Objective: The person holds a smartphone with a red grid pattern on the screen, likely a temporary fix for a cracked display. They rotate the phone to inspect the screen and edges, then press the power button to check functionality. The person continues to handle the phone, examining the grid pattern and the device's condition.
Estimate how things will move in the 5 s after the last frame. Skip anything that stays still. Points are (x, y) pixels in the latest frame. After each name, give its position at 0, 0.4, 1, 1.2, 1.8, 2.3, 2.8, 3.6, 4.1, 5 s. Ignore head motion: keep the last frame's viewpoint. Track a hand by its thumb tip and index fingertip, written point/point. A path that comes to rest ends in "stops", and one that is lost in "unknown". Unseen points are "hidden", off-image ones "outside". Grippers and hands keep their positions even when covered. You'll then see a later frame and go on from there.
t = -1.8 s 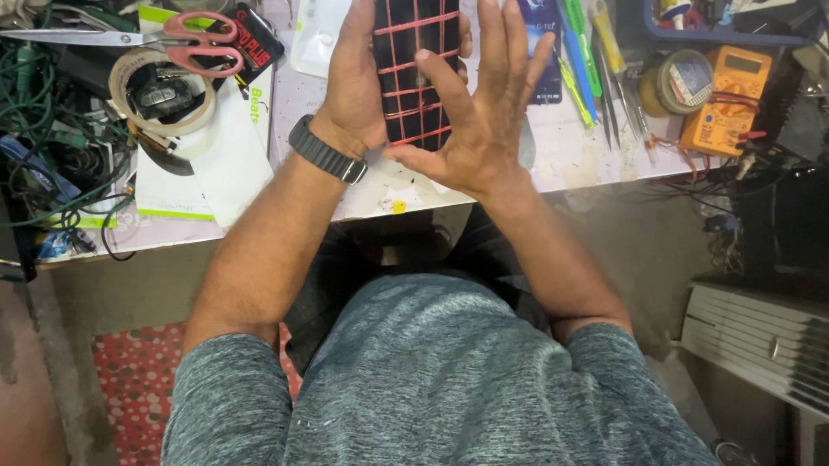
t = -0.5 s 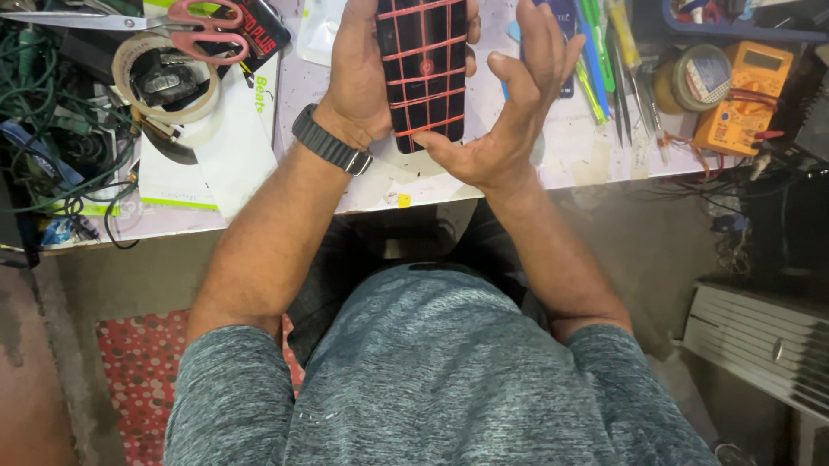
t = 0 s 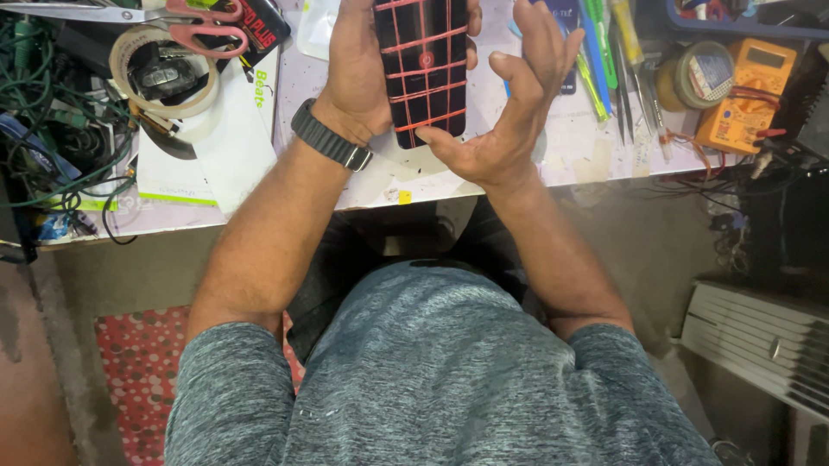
black smartphone wrapped in red rubber bands: (422, 62) (422, 61) (424, 55) (423, 50) (422, 65) (415, 81) (421, 70) (432, 72) (432, 71) (426, 67)
left hand: outside/(455, 3) outside outside/(458, 0) outside outside/(462, 6) outside/(433, 37) outside/(457, 22) outside/(479, 21) outside/(480, 18) outside/(461, 22)
right hand: (418, 135)/(493, 61) (419, 136)/(494, 62) (420, 133)/(496, 59) (420, 131)/(498, 58) (483, 137)/(524, 58) (509, 141)/(533, 71) (507, 139)/(530, 65) (506, 129)/(533, 49) (506, 132)/(534, 52) (502, 138)/(532, 60)

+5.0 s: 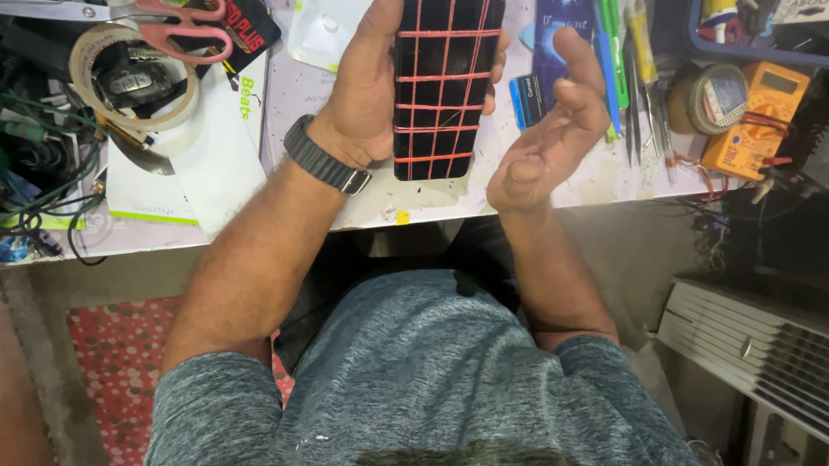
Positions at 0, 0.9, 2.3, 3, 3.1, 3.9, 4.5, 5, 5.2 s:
black smartphone wrapped in red rubber bands: (443, 83) (441, 77) (437, 70) (426, 77) (426, 83) (424, 92) (427, 73) (432, 69) (434, 68)
left hand: outside/(486, 32) outside/(480, 31) outside/(482, 23) outside/(464, 28) outside/(459, 37) outside/(447, 55) outside/(465, 19) outside/(480, 15) outside/(483, 18)
right hand: (524, 169)/(563, 82) (529, 162)/(565, 74) (528, 159)/(567, 70) (527, 160)/(566, 71) (529, 160)/(565, 75) (537, 157)/(570, 76) (541, 153)/(569, 67) (545, 147)/(572, 60) (546, 147)/(576, 62)

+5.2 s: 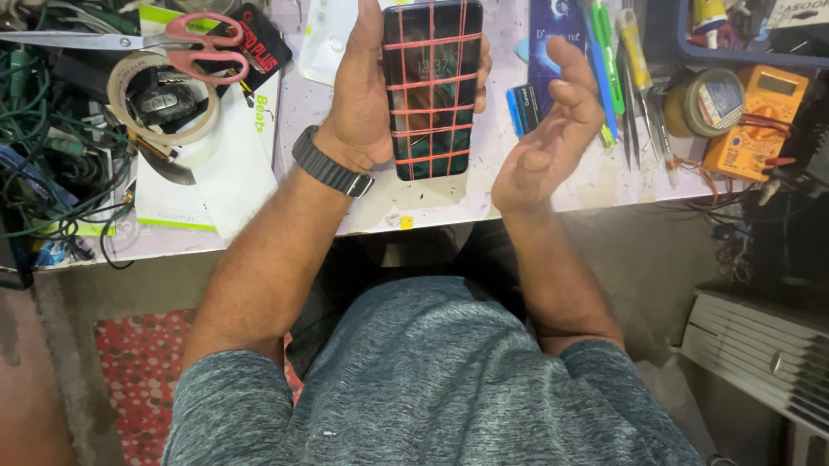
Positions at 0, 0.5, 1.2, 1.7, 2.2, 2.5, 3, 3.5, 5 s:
left hand: (353, 0)/(474, 46) (357, 3)/(473, 48) outside/(473, 41) (362, 7)/(469, 55) (358, 5)/(463, 59) outside/(458, 52) outside/(458, 46) (353, 6)/(458, 51) outside/(462, 43)

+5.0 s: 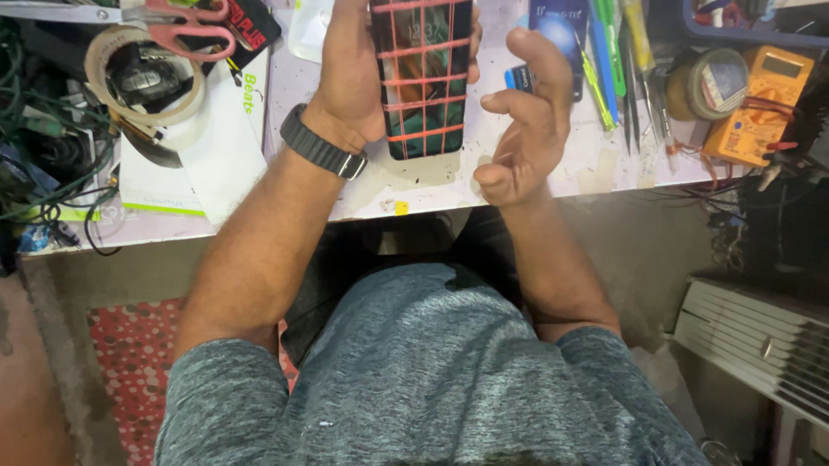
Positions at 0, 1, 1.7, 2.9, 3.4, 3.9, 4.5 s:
left hand: outside/(464, 17) outside/(463, 25) outside/(467, 17) outside/(481, 15) outside/(475, 15) outside/(471, 13) outside/(470, 20)
right hand: (487, 177)/(489, 96) (499, 169)/(498, 88) (501, 170)/(497, 88) (440, 175)/(475, 62) (461, 180)/(495, 78) (433, 178)/(467, 78) (474, 172)/(520, 85)

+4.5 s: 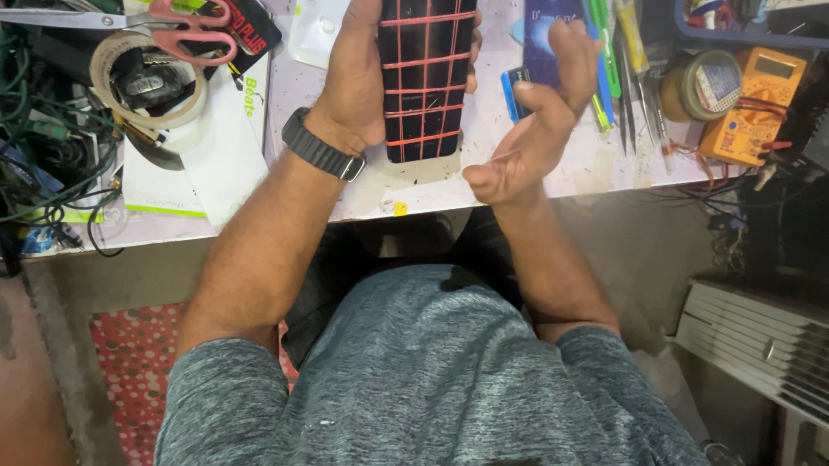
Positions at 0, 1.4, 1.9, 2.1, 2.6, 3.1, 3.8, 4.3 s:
black smartphone wrapped in red rubber bands: (426, 71) (410, 71) (409, 70) (409, 70) (407, 68) (410, 70) (409, 53) (410, 47)
left hand: outside/(467, 24) outside/(429, 18) outside/(430, 19) outside/(432, 12) outside/(432, 9) outside/(433, 20) outside outside
right hand: (472, 171)/(517, 86) (390, 187)/(422, 105) (394, 176)/(430, 99) (389, 182)/(420, 111) (394, 168)/(429, 111) (430, 179)/(491, 119) (445, 175)/(504, 118) (448, 167)/(505, 116)

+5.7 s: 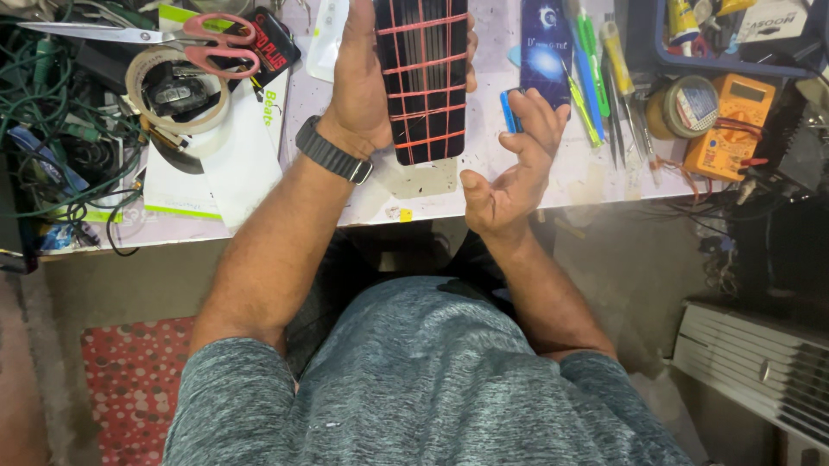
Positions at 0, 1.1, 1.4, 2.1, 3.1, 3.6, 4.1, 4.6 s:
black smartphone wrapped in red rubber bands: (424, 75) (414, 77) (415, 75) (421, 77) (431, 94) (428, 99) (435, 112) (442, 130)
left hand: outside/(462, 29) outside/(441, 11) outside/(442, 14) outside/(454, 11) outside/(466, 43) (383, 4)/(457, 52) (394, 34)/(458, 72) (395, 49)/(462, 80)
right hand: (466, 175)/(505, 133) (458, 171)/(498, 135) (431, 167)/(482, 130) (400, 168)/(476, 100) (416, 183)/(477, 107) (418, 184)/(475, 110) (412, 207)/(450, 150) (415, 226)/(435, 184)

